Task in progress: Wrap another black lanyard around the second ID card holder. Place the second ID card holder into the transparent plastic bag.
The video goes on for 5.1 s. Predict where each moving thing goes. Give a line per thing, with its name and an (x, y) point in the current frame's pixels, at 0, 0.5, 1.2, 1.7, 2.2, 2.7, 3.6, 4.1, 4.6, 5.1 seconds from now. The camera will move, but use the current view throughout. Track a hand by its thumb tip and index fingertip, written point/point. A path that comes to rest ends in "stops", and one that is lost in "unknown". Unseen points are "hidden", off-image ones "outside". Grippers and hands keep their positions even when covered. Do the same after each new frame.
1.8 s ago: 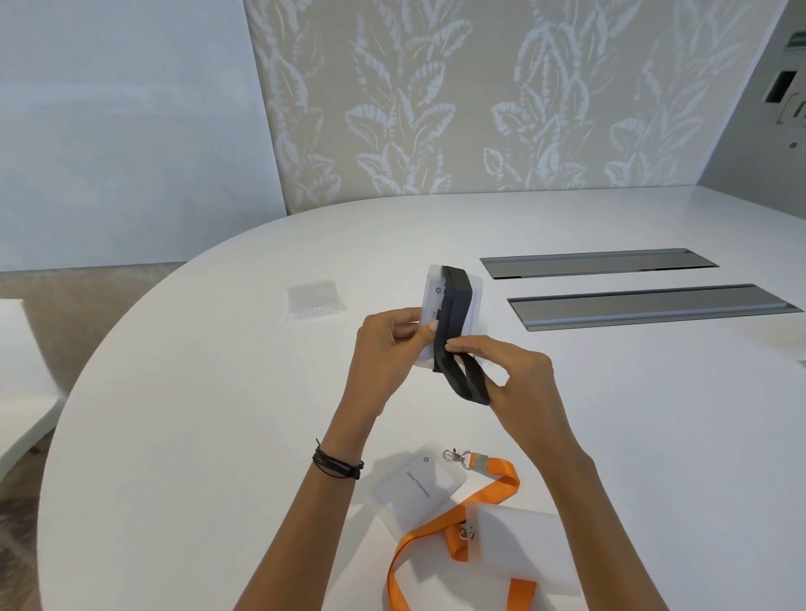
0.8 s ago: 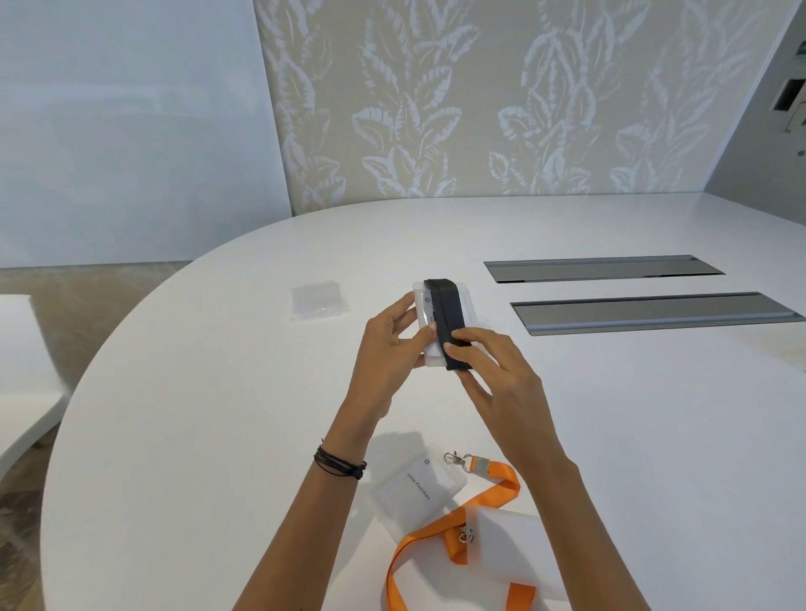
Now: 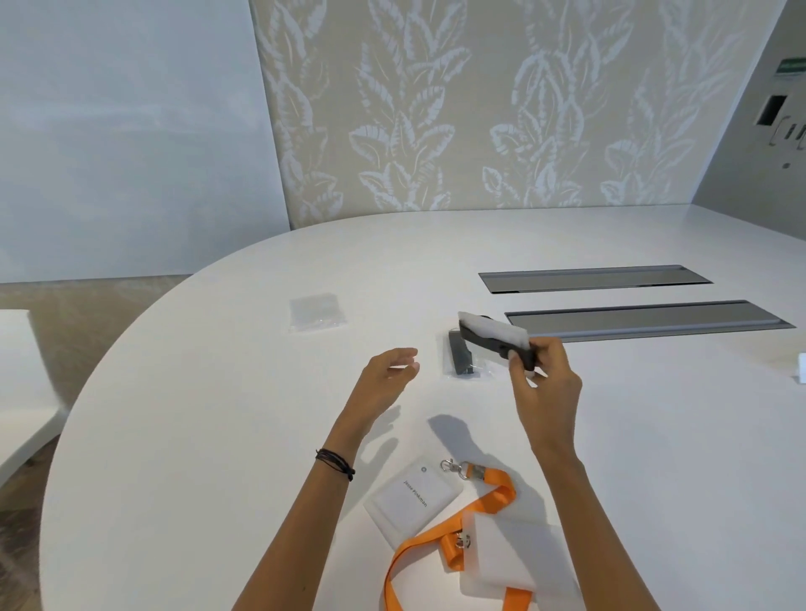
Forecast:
ID card holder with black lanyard: (495, 335) (436, 373) (408, 387) stops
left hand: (415, 361)/(419, 352) (351, 376)/(360, 361) (313, 344)/(316, 326) (312, 335)/(306, 321) (310, 333)/(314, 330) (311, 336)/(314, 331) (323, 335)/(318, 331) (318, 334)/(316, 347) (304, 342)/(316, 341) (310, 333)/(319, 335)
right hand: (513, 354)/(523, 347) (457, 379)/(462, 367) (429, 386)/(431, 375) stops

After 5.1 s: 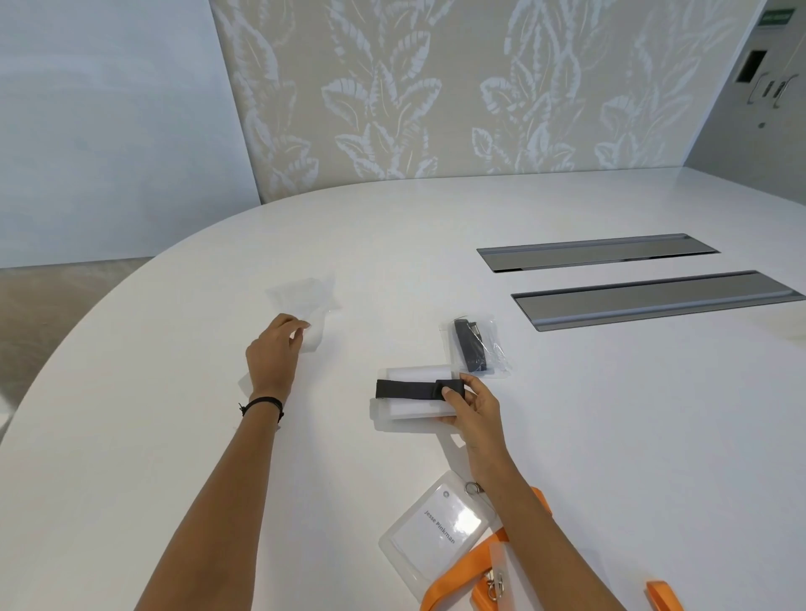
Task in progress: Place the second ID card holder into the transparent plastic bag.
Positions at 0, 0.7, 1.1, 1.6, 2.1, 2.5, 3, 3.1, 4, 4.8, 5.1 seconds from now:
ID card holder with black lanyard: (419, 391) (422, 390) (428, 382) (469, 351) (511, 339) (497, 344) (479, 368) (475, 370) (479, 382) (478, 392) (470, 396)
transparent plastic bag: (306, 304) (309, 312) (315, 319) (358, 332) (408, 341) (433, 365) (440, 377) (441, 378) (472, 390) (472, 395) (466, 399)
left hand: (296, 331)/(306, 333) (291, 354)/(310, 345) (286, 360)/(305, 343) (331, 349)/(353, 327) (390, 348)/(404, 329) (415, 370)/(421, 352) (432, 377)/(442, 346) (434, 380)/(443, 347) (479, 392)/(487, 359) (490, 390)/(494, 357) (480, 386)/(479, 355)
right hand: (441, 390)/(446, 376) (444, 389)/(450, 376) (454, 383)/(458, 365) (500, 355)/(503, 332) (545, 340)/(564, 315) (534, 350)/(542, 327) (515, 367)/(502, 351) (515, 370)/(497, 352) (504, 385)/(494, 360) (501, 399)/(496, 380) (501, 391)/(489, 376)

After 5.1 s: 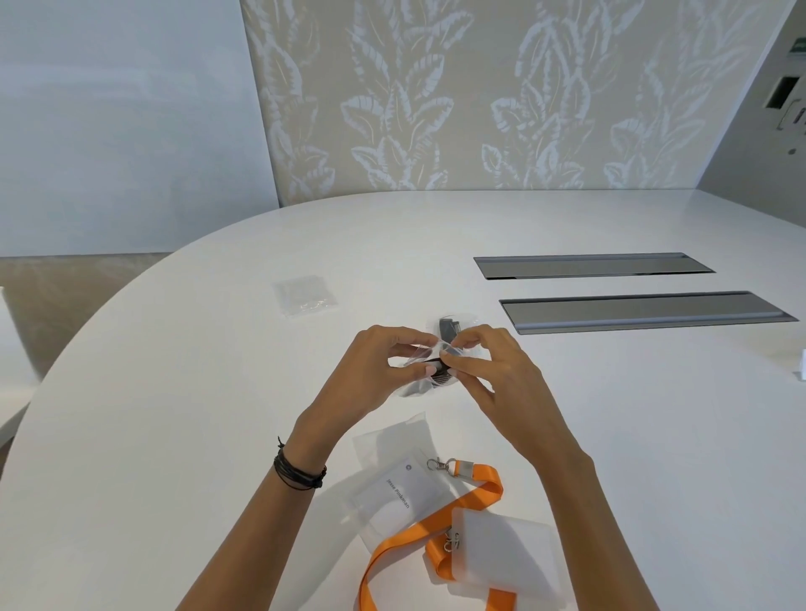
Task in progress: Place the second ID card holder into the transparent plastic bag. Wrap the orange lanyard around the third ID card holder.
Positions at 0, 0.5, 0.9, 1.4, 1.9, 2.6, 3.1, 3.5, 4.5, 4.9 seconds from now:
ID card holder with black lanyard: (427, 374) (421, 382) (432, 384) (455, 353) (439, 343) (417, 333) (427, 323) stops
transparent plastic bag: (423, 377) (418, 385) (431, 384) (452, 343) (439, 338) (413, 333) (423, 324) stops
left hand: (436, 365)/(438, 339) (430, 358)/(435, 346) (416, 327)/(424, 328) (438, 355)/(429, 342) (417, 343)/(412, 338) (405, 333)/(402, 337) (408, 323)/(399, 322) (404, 319)/(395, 324) (407, 403)/(416, 383) (406, 416)/(416, 406)
right hand: (455, 372)/(445, 358) (450, 379)/(435, 343) (465, 365)/(452, 342) (492, 341)/(495, 321) (503, 334)/(491, 325) (453, 371)/(450, 347) (457, 360)/(458, 337) (472, 354)/(463, 329) (484, 415)/(479, 414) (447, 446)/(444, 427)

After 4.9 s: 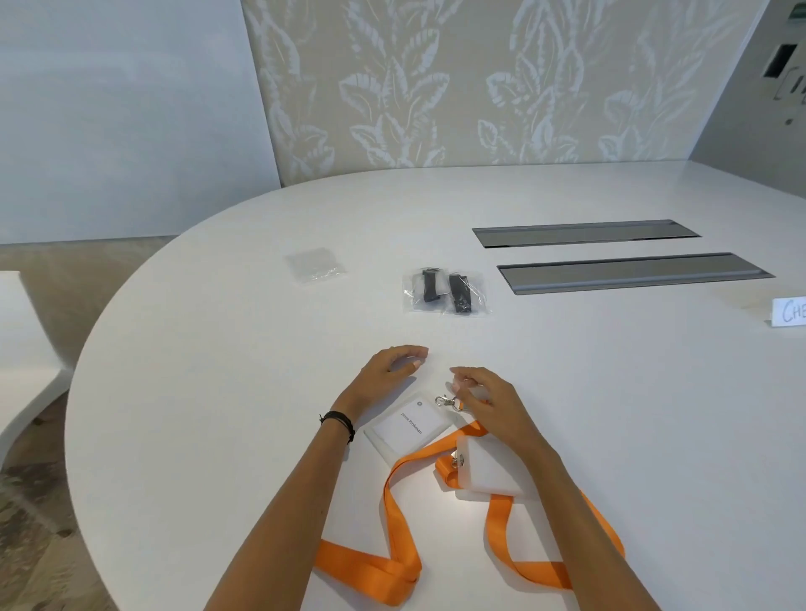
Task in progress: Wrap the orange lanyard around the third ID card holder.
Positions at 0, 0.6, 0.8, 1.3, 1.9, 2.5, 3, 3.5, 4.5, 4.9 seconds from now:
ID card holder with orange lanyard: (408, 428) (402, 426) (397, 425) (390, 422) (403, 407) (441, 382) (447, 322) (442, 289) (440, 256) (439, 254)
left hand: (416, 363)/(425, 355) (417, 365)/(426, 358) (413, 360)/(427, 357) (410, 345)/(426, 349) (425, 374)/(436, 368) (443, 377)/(444, 356) (443, 317)/(446, 305) (429, 280)/(442, 269) (425, 252)/(425, 257) (429, 248)/(428, 242)
right hand: (453, 384)/(450, 370) (427, 428)/(422, 381) (422, 427)/(413, 377) (419, 426)/(401, 379) (452, 407)/(434, 373) (478, 350)/(460, 344) (490, 311)/(478, 315) (507, 288)/(501, 275) (478, 290)/(473, 266) (457, 318)/(455, 285)

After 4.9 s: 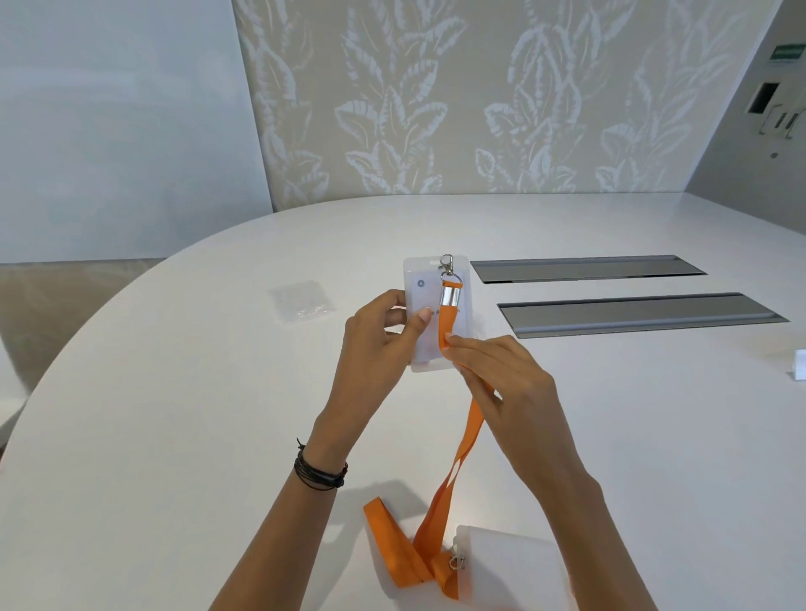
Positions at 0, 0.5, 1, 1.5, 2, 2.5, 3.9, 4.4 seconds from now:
ID card holder with orange lanyard: (437, 312) (432, 314) (387, 294) (367, 277) (417, 286) (439, 299) (451, 356) (431, 353)
left hand: (425, 305)/(425, 298) (436, 319)/(423, 299) (389, 300)/(374, 287) (366, 280)/(352, 257) (414, 300)/(408, 266) (441, 322)/(435, 277) (423, 367)/(439, 363) (412, 365)/(424, 340)
right hand: (457, 386)/(456, 349) (447, 390)/(446, 356) (433, 401)/(421, 393) (431, 403)/(422, 400) (440, 395)/(444, 389) (448, 369)/(430, 357) (527, 332)/(522, 316) (554, 325)/(567, 313)

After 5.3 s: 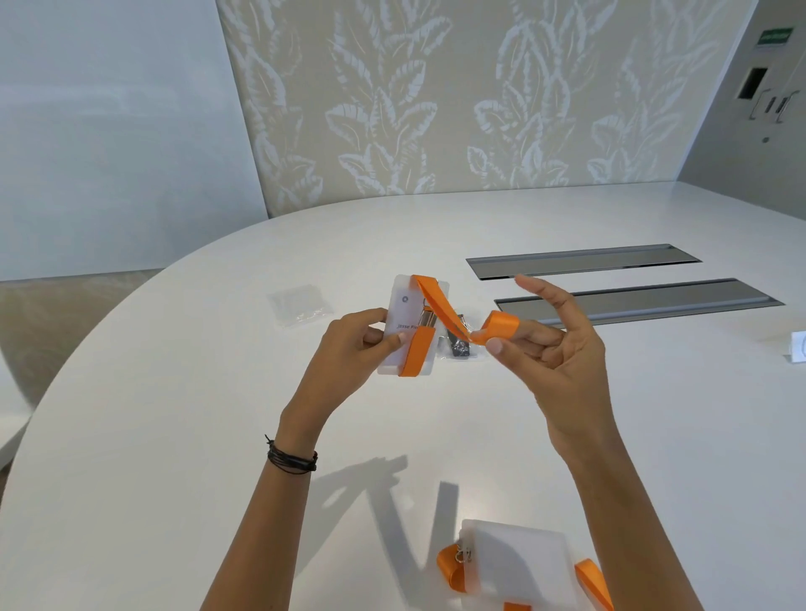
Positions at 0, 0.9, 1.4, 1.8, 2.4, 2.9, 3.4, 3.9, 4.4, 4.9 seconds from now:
ID card holder with orange lanyard: (413, 325) (426, 321) (421, 324) (402, 313) (381, 284) (406, 298) (432, 356) (450, 373) (451, 362) (433, 366)
left hand: (406, 329)/(406, 330) (414, 314)/(406, 281) (407, 318)/(431, 292) (415, 317)/(412, 286) (386, 297)/(329, 252) (417, 320)/(412, 294) (435, 351)/(443, 335) (437, 362)/(448, 352) (432, 356)/(442, 345) (421, 359)/(425, 353)
right hand: (486, 340)/(515, 279) (442, 366)/(460, 315) (442, 367)/(456, 320) (428, 376)/(441, 322) (422, 391)/(417, 360) (435, 378)/(425, 356) (474, 343)/(453, 318) (477, 339)/(455, 317) (476, 337)/(460, 327) (465, 360)/(448, 352)

